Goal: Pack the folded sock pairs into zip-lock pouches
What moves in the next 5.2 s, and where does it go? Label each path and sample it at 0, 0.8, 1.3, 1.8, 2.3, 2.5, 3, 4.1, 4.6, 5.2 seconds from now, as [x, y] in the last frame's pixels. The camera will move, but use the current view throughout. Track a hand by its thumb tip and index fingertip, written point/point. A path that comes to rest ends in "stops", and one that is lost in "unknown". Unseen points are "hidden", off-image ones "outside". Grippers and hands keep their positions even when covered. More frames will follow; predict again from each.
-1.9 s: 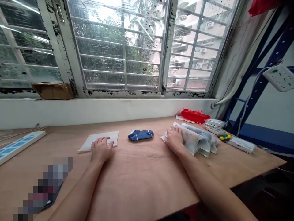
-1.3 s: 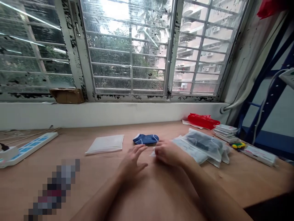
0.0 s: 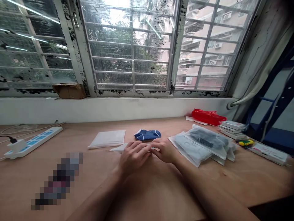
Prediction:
frosted zip-lock pouch: [131, 148] [148, 143] [144, 144] [147, 144] [145, 150] [157, 157] [155, 162] [156, 160] [151, 147] [111, 137]
mustard yellow socks with green trim: hidden hidden hidden [148, 144] [158, 141] [175, 131] [147, 115] [143, 133] [147, 131] [147, 131]
left hand: [147, 151]/[151, 147] [130, 141]/[131, 141] [134, 143]/[136, 143] [139, 146]/[141, 146] [138, 150]/[141, 152] [141, 171]/[142, 173] [148, 171]/[148, 171] [152, 178]/[155, 162] [138, 149]/[138, 152] [98, 140]/[101, 139]
right hand: [150, 150]/[149, 151] [163, 139]/[162, 143] [152, 144]/[152, 145] [156, 150]/[149, 142] [162, 135]/[158, 134] [171, 120]/[163, 125] [149, 122]/[149, 119] [148, 126]/[150, 121] [170, 130]/[172, 132] [169, 131]/[171, 135]

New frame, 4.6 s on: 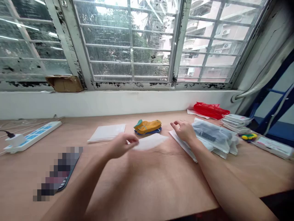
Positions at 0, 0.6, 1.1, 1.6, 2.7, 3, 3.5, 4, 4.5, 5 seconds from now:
frosted zip-lock pouch: [151, 142] [110, 131] [105, 131] stops
frosted zip-lock pouch: [185, 146] [185, 146] [185, 146] [189, 144] [153, 144] [147, 139] [143, 143] [123, 145] [150, 135] [148, 136]
left hand: [137, 144]/[138, 147] [96, 135]/[99, 134] [125, 132]/[125, 127] [130, 131]/[128, 129] [141, 145]/[142, 148] [128, 138]/[132, 138] [144, 145]/[147, 144] [149, 148]/[154, 145] [131, 136]/[132, 135] [132, 138]/[134, 136]
right hand: [171, 124]/[173, 126] [170, 125]/[172, 129] [170, 125]/[172, 130] [178, 128]/[179, 128] [159, 153]/[159, 142] [160, 138]/[159, 139] [152, 142]/[149, 143] [149, 148]/[150, 148] [168, 129]/[166, 133] [160, 133]/[159, 132]

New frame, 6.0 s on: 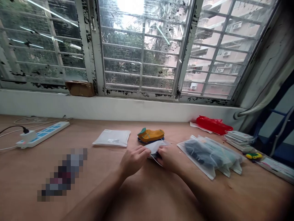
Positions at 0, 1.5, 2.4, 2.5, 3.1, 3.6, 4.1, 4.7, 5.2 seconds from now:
frosted zip-lock pouch: [154, 149] [159, 164] [159, 164] [159, 164] [159, 164] [159, 164] [165, 162] [114, 118] [119, 135]
light blue-grey socks: [156, 156] [156, 137] [153, 131] [154, 132] [153, 131] [153, 131] [150, 130] stops
left hand: [149, 154]/[150, 155] [148, 132]/[150, 130] [152, 131]/[153, 130] [152, 131]/[153, 130] [150, 134]/[151, 129] [149, 133]/[153, 130] [167, 168]/[165, 158] [106, 115]/[104, 113] [115, 132]/[116, 132]
right hand: [157, 158]/[160, 157] [166, 142]/[161, 138] [156, 134]/[154, 128] [154, 138]/[153, 129] [160, 134]/[154, 131] [158, 136]/[153, 129] [168, 133]/[168, 127] [174, 136]/[174, 137] [173, 139]/[173, 140]

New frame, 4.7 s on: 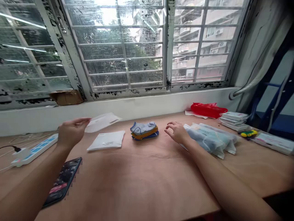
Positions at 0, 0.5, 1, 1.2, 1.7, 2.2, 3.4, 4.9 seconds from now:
frosted zip-lock pouch: [102, 122] [112, 137] [109, 138] [105, 140] stops
frosted zip-lock pouch: [201, 139] [201, 139] [192, 143] [188, 143] [177, 148] [161, 155] [135, 148] [144, 144]
navy socks with grey cuffs: hidden hidden hidden hidden [176, 150] [160, 155] [134, 149] [144, 146]
left hand: [90, 121]/[89, 120] [107, 136]/[109, 135] [116, 134]/[112, 132] [120, 131]/[117, 128] [136, 153]/[141, 150] [144, 160]/[147, 160] [119, 141]/[122, 138] [122, 142]/[124, 141]
right hand: [165, 130]/[166, 130] [165, 132]/[166, 133] [173, 136]/[179, 129] [175, 141]/[178, 132] [167, 143]/[164, 132] [153, 149]/[152, 143] [148, 142]/[151, 147] [162, 133]/[161, 136]

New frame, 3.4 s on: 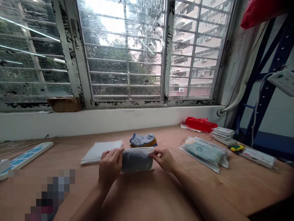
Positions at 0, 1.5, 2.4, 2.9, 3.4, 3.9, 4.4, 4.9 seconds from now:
frosted zip-lock pouch: [137, 160] [146, 156] [141, 161] [141, 164] [144, 168] [141, 163] [149, 174] [145, 185]
navy socks with grey cuffs: [137, 161] [146, 158] [145, 161] [144, 164] [147, 169] [146, 161] [165, 150] [156, 167]
left hand: [122, 152]/[125, 149] [125, 153]/[126, 152] [131, 161]/[134, 162] [132, 164]/[135, 165] [134, 167]/[137, 168] [133, 163]/[136, 164] [141, 199]/[141, 198] [147, 162]/[148, 160]
right hand: [150, 154]/[153, 160] [163, 145]/[162, 148] unknown

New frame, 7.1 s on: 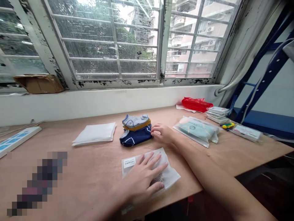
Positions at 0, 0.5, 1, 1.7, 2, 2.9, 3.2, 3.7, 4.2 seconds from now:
frosted zip-lock pouch: [151, 173] [150, 179] [84, 122] [95, 132] [92, 134] stops
zip-lock pouch with mint green socks: [195, 130] [195, 130] [195, 130] [195, 130] [198, 130] [191, 131] [187, 130] [187, 143] [136, 154]
left hand: [163, 189]/[168, 165] outside/[177, 183] [74, 101]/[77, 102] [105, 130]/[105, 127] [117, 131]/[117, 130] [116, 136]/[118, 136] [117, 136]/[119, 136] [125, 143]/[127, 137] unknown
right hand: [152, 134]/[151, 135] [152, 132]/[152, 134] [155, 128]/[155, 130] [161, 127]/[162, 125] [175, 127]/[175, 124] [165, 125]/[166, 126] [161, 127]/[164, 127] [164, 131]/[160, 129] [142, 159]/[133, 157]

